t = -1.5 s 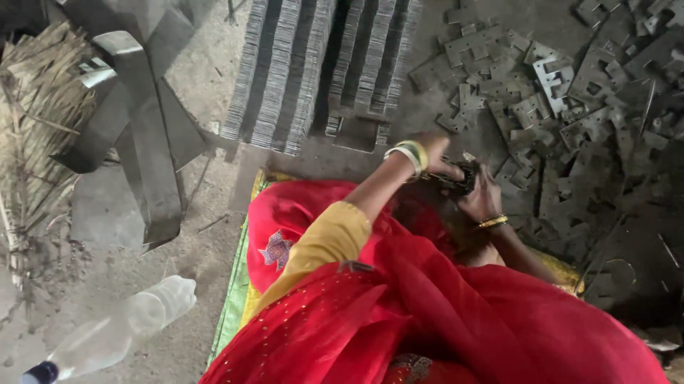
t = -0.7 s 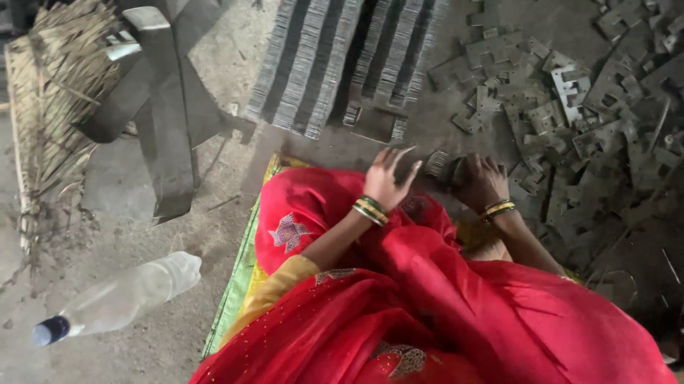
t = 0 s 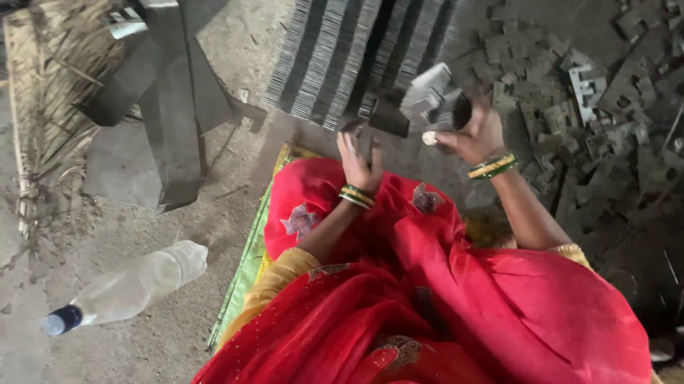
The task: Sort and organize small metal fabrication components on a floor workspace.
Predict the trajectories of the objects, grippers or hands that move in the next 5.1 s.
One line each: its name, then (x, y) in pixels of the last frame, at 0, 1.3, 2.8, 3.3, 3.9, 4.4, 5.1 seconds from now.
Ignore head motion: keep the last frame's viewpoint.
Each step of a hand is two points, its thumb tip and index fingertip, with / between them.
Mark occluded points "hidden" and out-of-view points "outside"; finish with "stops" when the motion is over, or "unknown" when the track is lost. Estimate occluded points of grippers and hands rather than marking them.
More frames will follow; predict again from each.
left hand: (376, 144)/(362, 131) (430, 112)/(402, 75) (377, 86)/(372, 68) (371, 95)/(365, 92) (483, 143)/(473, 135) (518, 94)/(518, 55) (492, 108)/(488, 107)
right hand: (438, 136)/(451, 108) (418, 112)/(414, 73) (406, 121)/(449, 88) (468, 146)/(499, 123) (588, 133)/(617, 119) (600, 142)/(605, 136) (585, 160)/(594, 143)

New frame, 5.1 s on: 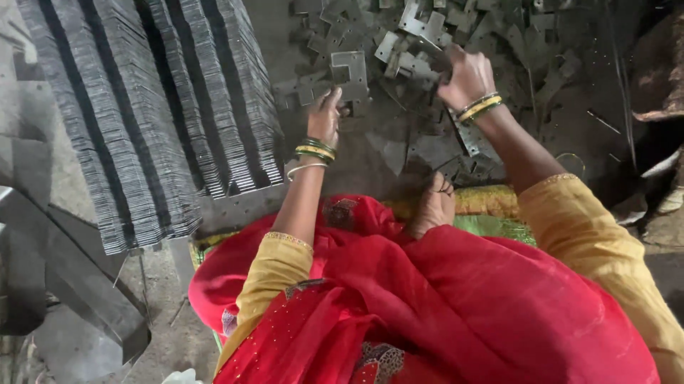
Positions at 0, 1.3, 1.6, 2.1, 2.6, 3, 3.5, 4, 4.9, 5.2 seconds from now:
stack of notched metal plates: (348, 77) (352, 107) (354, 123) (349, 130) (349, 134) (351, 140) (354, 144) (338, 146) (337, 154) (339, 156)
left hand: (336, 90)/(338, 86) (336, 114)/(348, 99) (338, 122)/(342, 99) (329, 117)/(352, 114) (318, 119)/(354, 118) (342, 139)/(354, 134) (325, 159)/(332, 123) (316, 148)/(303, 122) (301, 139)/(324, 132) (302, 145)/(320, 134)
right hand: (447, 83)/(445, 62) (418, 90)/(414, 73) (435, 54)/(434, 24) (425, 102)/(407, 68) (394, 108)/(379, 98) (436, 61)/(415, 43) (404, 81)/(418, 46) (380, 102)/(373, 89) (364, 101)/(350, 82) (375, 115)/(351, 82)

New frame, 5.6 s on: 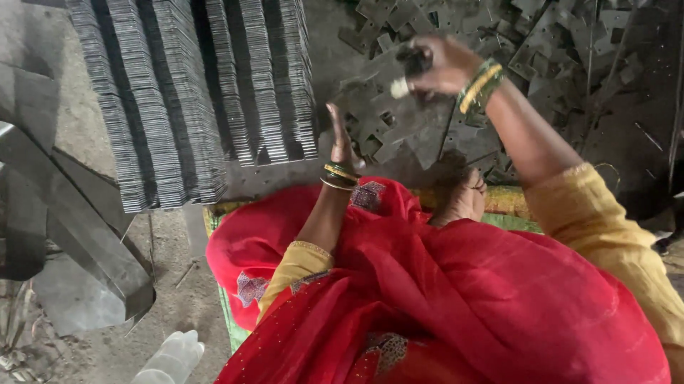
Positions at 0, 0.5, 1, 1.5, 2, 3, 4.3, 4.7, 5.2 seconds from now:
left hand: (324, 113)/(343, 107) (351, 129)/(349, 95) (355, 110)/(359, 100) (342, 107)/(372, 106) (354, 106)/(370, 106) (338, 121)/(339, 102) (332, 108)/(334, 97) (330, 104)/(340, 94) (343, 126)/(350, 109)
right hand: (410, 80)/(412, 46) (459, 39)/(464, 21) (434, 45)/(417, 17) (409, 61)/(397, 37) outside (433, 58)/(464, 11) (426, 58)/(402, 35) (428, 50)/(411, 29) (414, 46)/(395, 36)

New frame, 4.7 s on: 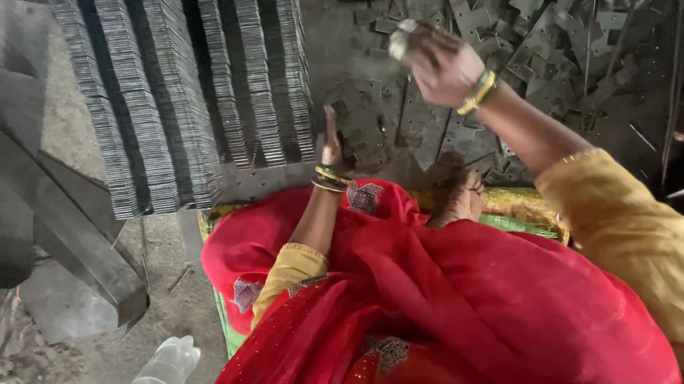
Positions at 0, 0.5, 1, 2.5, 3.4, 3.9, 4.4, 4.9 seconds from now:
stack of notched metal plates: (359, 137) (362, 141) (363, 132) (362, 153) (411, 124) (384, 128) (382, 125) (360, 117)
left hand: (324, 115)/(334, 104) (337, 136)/(344, 119) (329, 117)/(340, 111) (330, 136)/(351, 123) (398, 134)/(400, 104) (365, 103)/(356, 104) (371, 110)/(365, 88) (255, 161)/(251, 150)
right hand: (420, 62)/(404, 42) (407, 58)/(388, 48) unknown

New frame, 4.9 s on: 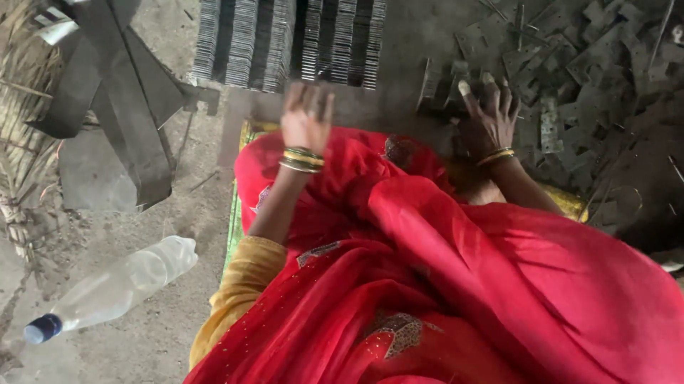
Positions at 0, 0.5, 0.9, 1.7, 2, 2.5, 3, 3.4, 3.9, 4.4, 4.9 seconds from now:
stack of notched metal plates: (447, 87) (461, 90) (464, 95) (464, 95) (464, 97) (462, 97) (459, 97) (472, 109) (472, 109) (472, 109) (480, 102)
thin bundle of metal plates: hidden hidden hidden hidden hidden hidden (456, 121) (370, 85) hidden hidden hidden
left hand: (322, 101)/(322, 89) (319, 85)/(320, 74) (333, 68)/(332, 67) (327, 58)/(330, 60) (330, 56)/(332, 59) (330, 54)/(332, 57) (330, 55)/(332, 58) (332, 55)/(335, 55) (344, 101)/(323, 88) (342, 74)/(346, 79) (337, 71)/(336, 62)
right hand: (453, 121)/(461, 84) (461, 122)/(468, 90) (467, 124)/(469, 101) (475, 130)/(469, 98) (473, 131)/(470, 95) (461, 127)/(467, 103) (461, 131)/(459, 113) (376, 95)/(376, 78) (362, 100)/(358, 58) (438, 101)/(455, 61) (500, 120)/(490, 92)

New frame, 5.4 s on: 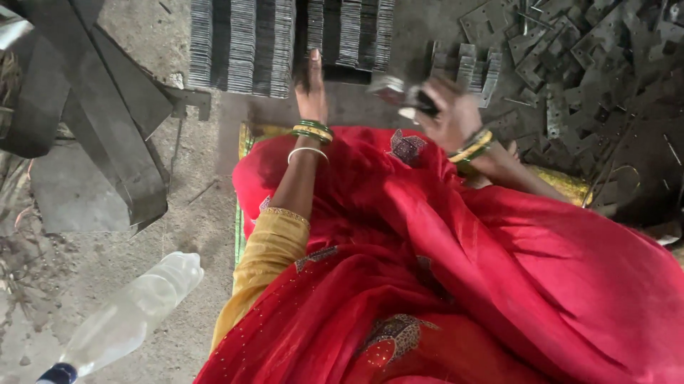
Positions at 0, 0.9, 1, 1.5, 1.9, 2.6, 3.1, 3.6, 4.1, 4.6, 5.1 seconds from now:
thin bundle of metal plates: (400, 93) (359, 76) hidden hidden hidden (349, 66) (342, 68) (337, 70) hidden hidden hidden
thin bundle of metal plates: hidden hidden hidden hidden hidden hidden hidden hidden hidden (428, 54) (377, 62)
left hand: (315, 56)/(313, 48) (327, 46)/(331, 48) (328, 48)/(330, 51) (328, 53)/(331, 60) (324, 51)/(321, 46) (322, 52)/(314, 42) (323, 69)/(302, 59) (326, 77)/(301, 70) (307, 48)/(304, 41) stops
right hand: (416, 108)/(420, 94) (347, 95)/(346, 41) (344, 95)/(348, 37) (369, 72)/(348, 36) (363, 71)/(343, 32) (349, 97)/(351, 41) (353, 84)/(354, 63) (367, 81)/(362, 63) (365, 61)/(366, 37) (423, 53)/(440, 29) (387, 86)/(399, 63)

